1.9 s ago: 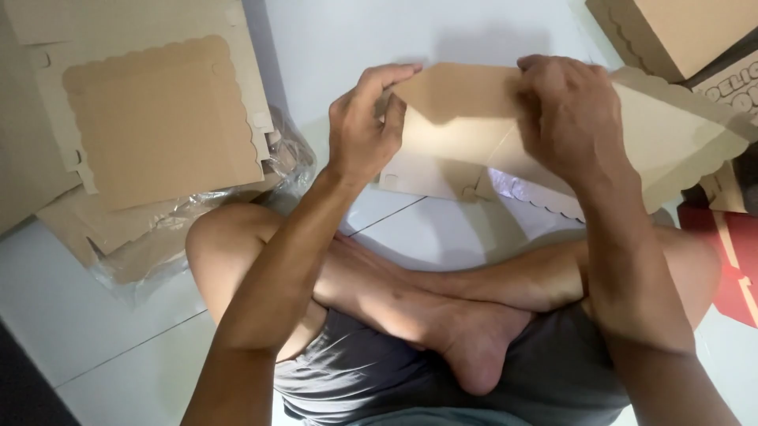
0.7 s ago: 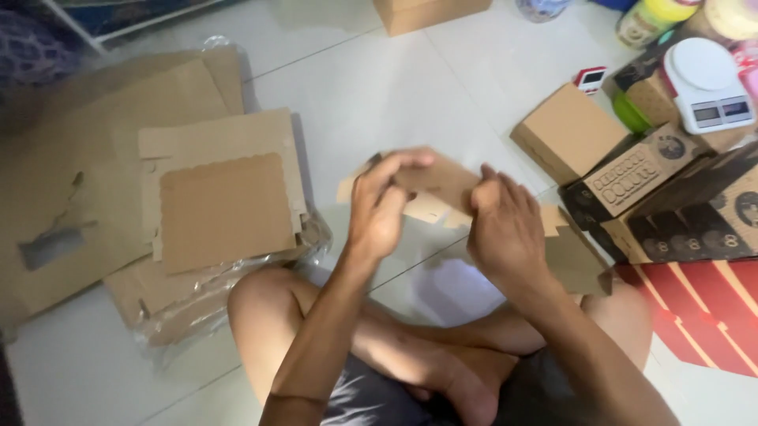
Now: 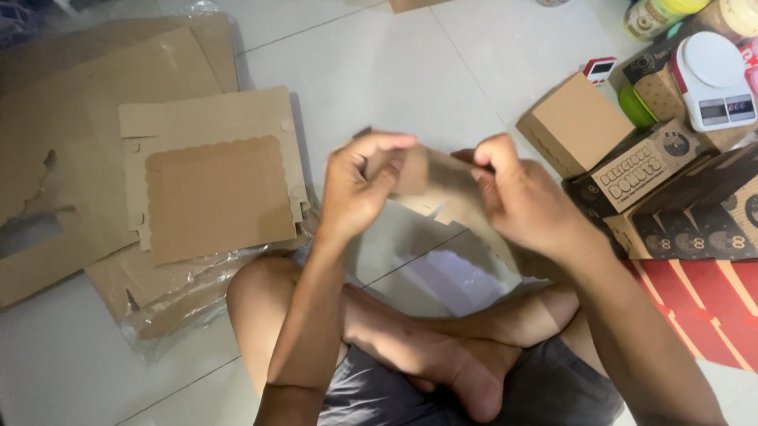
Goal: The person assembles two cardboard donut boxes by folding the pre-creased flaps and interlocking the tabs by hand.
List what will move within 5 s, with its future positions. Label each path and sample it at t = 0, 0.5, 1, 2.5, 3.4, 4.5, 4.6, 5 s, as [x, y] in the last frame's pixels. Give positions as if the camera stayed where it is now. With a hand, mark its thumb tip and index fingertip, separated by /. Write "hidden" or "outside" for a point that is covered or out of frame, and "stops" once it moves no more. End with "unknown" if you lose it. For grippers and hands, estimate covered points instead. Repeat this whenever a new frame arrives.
brown cardboard donut box with scalloped lid: [450, 187] [455, 183] [466, 198] [454, 205] [445, 227] [443, 197] [433, 199] [419, 169]
left hand: [395, 164]/[415, 139] [397, 159]/[389, 140] [438, 171]/[427, 162] [425, 163]/[423, 156] [458, 188]/[479, 151] [424, 211]/[422, 211] [419, 207]/[424, 157] [407, 218]/[403, 210]
right hand: [481, 179]/[486, 168] [485, 141]/[484, 126] [476, 139]/[473, 134] [442, 164]/[444, 159] [481, 132]/[467, 119] [449, 129]/[432, 125] [429, 131]/[407, 130] [418, 128]/[416, 113]

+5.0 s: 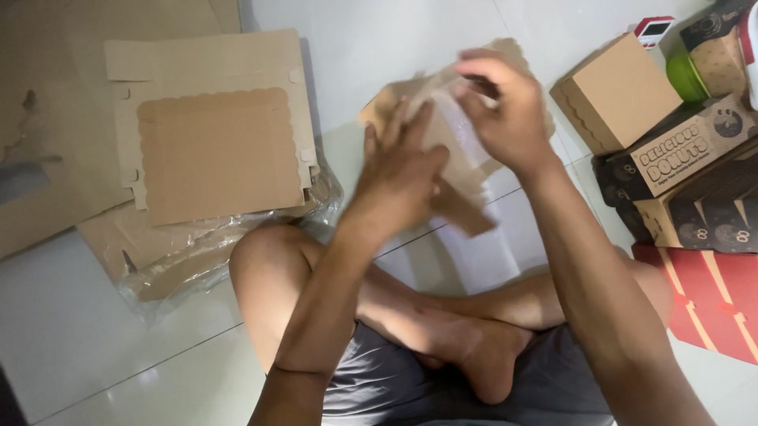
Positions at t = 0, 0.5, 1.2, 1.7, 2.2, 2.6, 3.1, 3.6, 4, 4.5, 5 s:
brown cardboard donut box with scalloped lid: [452, 136] [461, 119] [422, 118] [423, 126] [424, 125] [425, 125] [422, 125] [426, 134] [429, 138] [418, 148] [419, 160]
left hand: [433, 190]/[429, 181] [401, 172]/[397, 159] [428, 211]/[425, 213] [426, 176]/[412, 187] [426, 180]/[423, 184] [431, 181]/[421, 172] [415, 190]/[429, 169] [419, 210]/[429, 187] [420, 214]/[434, 191] [462, 196]/[442, 189] [445, 222]/[449, 215]
right hand: [457, 87]/[456, 69] [504, 163]/[495, 167] [448, 188]/[454, 173] [444, 194]/[447, 204] [436, 201]/[437, 213] [430, 202]/[428, 208] [434, 198]/[430, 203] [422, 206]/[428, 212] [423, 205]/[441, 228] [421, 248]/[441, 263] [472, 186]/[492, 184]

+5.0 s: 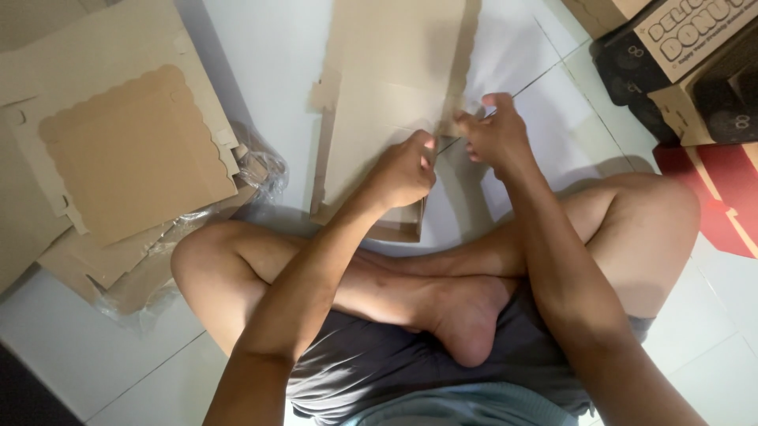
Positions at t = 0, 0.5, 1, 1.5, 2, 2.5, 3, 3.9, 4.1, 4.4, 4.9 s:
brown cardboard donut box with scalloped lid: [388, 101] [383, 100] [359, 94] [385, 161] [384, 155] [377, 144] [378, 97] [365, 142] [364, 119] [361, 120] [368, 134]
left hand: [429, 169]/[434, 159] [441, 164]/[445, 152] [407, 107]/[406, 127] [386, 95]/[378, 123] [377, 82]/[366, 113] [363, 73]/[355, 101] [436, 122]/[438, 126] [422, 137]/[440, 120] [422, 125]/[426, 143] [422, 141]/[422, 148] [410, 135]/[443, 120]
right hand: [458, 117]/[485, 107] [453, 137]/[450, 118] [427, 152]/[410, 124] [429, 163]/[423, 149] [433, 159]/[429, 150] [443, 158]/[463, 151] [463, 117]/[468, 117] [450, 126]/[450, 148] [446, 130]/[447, 153] [451, 130]/[447, 149] [456, 136]/[459, 151]

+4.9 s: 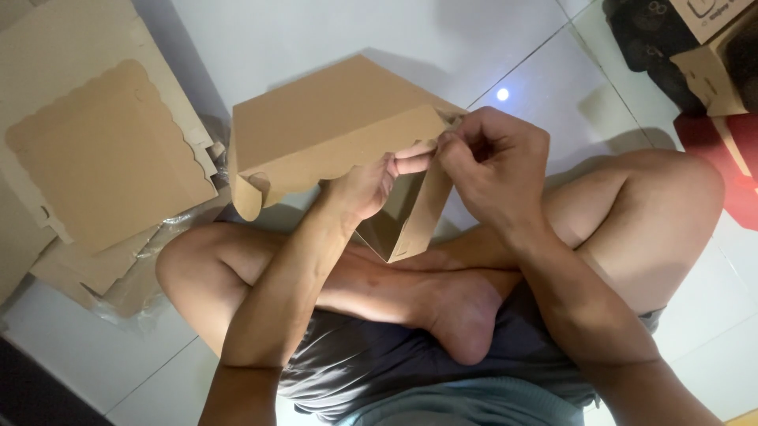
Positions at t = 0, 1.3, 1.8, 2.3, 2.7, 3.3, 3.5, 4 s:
brown cardboard donut box with scalloped lid: [349, 133] [348, 153] [375, 146] [355, 149] [356, 161] [354, 167] [387, 138] [427, 126]
left hand: [398, 130]/[435, 112] [359, 143]/[374, 139] [355, 149]/[366, 147] [347, 145]/[352, 146] [345, 144]/[344, 147] [366, 104]/[350, 118] [361, 100]/[343, 117] [344, 87]/[358, 100]
right hand: [449, 131]/[452, 148] [454, 133]/[466, 160] [449, 137]/[461, 165] [442, 153]/[455, 176] [425, 166]/[461, 155] [458, 159]/[440, 103] [484, 112]/[466, 85] [485, 92]/[484, 85]

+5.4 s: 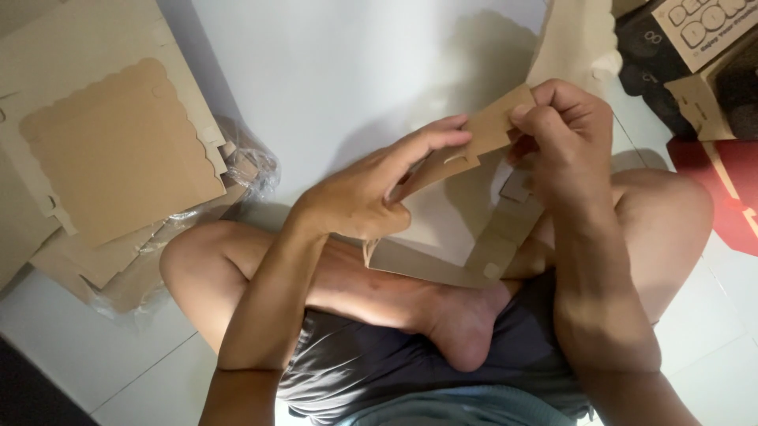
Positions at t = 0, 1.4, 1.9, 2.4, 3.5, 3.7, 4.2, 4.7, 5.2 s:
brown cardboard donut box with scalloped lid: [480, 178] [479, 126] [477, 129] [470, 131] [432, 130] [435, 126] [431, 133] [393, 140] [409, 148]
left hand: [397, 213]/[470, 134] [433, 134]/[434, 125] [431, 136]/[430, 147] [433, 143]/[430, 151] [364, 126]/[382, 79] [366, 122]/[389, 73] [375, 96]/[379, 103] [449, 158]/[432, 160] [397, 135]/[401, 131]
right hand: [521, 111]/[525, 133] [462, 141]/[460, 139] [449, 150]/[450, 147] [450, 148]/[444, 148] [503, 98]/[511, 95] [545, 69]/[588, 55] [506, 110]/[508, 69] [441, 160]/[445, 142] [473, 139]/[466, 125]

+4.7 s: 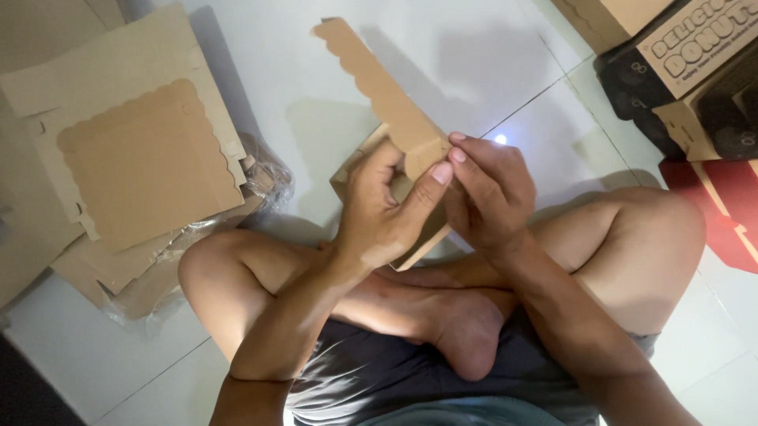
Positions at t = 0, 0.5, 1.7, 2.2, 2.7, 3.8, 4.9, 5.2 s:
brown cardboard donut box with scalloped lid: [403, 148] [417, 154] [405, 134] [404, 136] [404, 139] [406, 134] [462, 149] [443, 151]
left hand: [453, 162]/[438, 165] [408, 141]/[411, 137] [448, 166]/[440, 160] [451, 165]/[440, 161] [443, 174]/[435, 175] [432, 156]/[425, 128] [403, 110]/[398, 84] [428, 128]/[417, 93]
right hand: [445, 168]/[449, 152] [475, 149]/[469, 136] [494, 159]/[481, 149] [478, 161]/[473, 150] [466, 170]/[469, 156] [434, 178]/[467, 134] [569, 144]/[607, 134] [567, 146]/[551, 150]

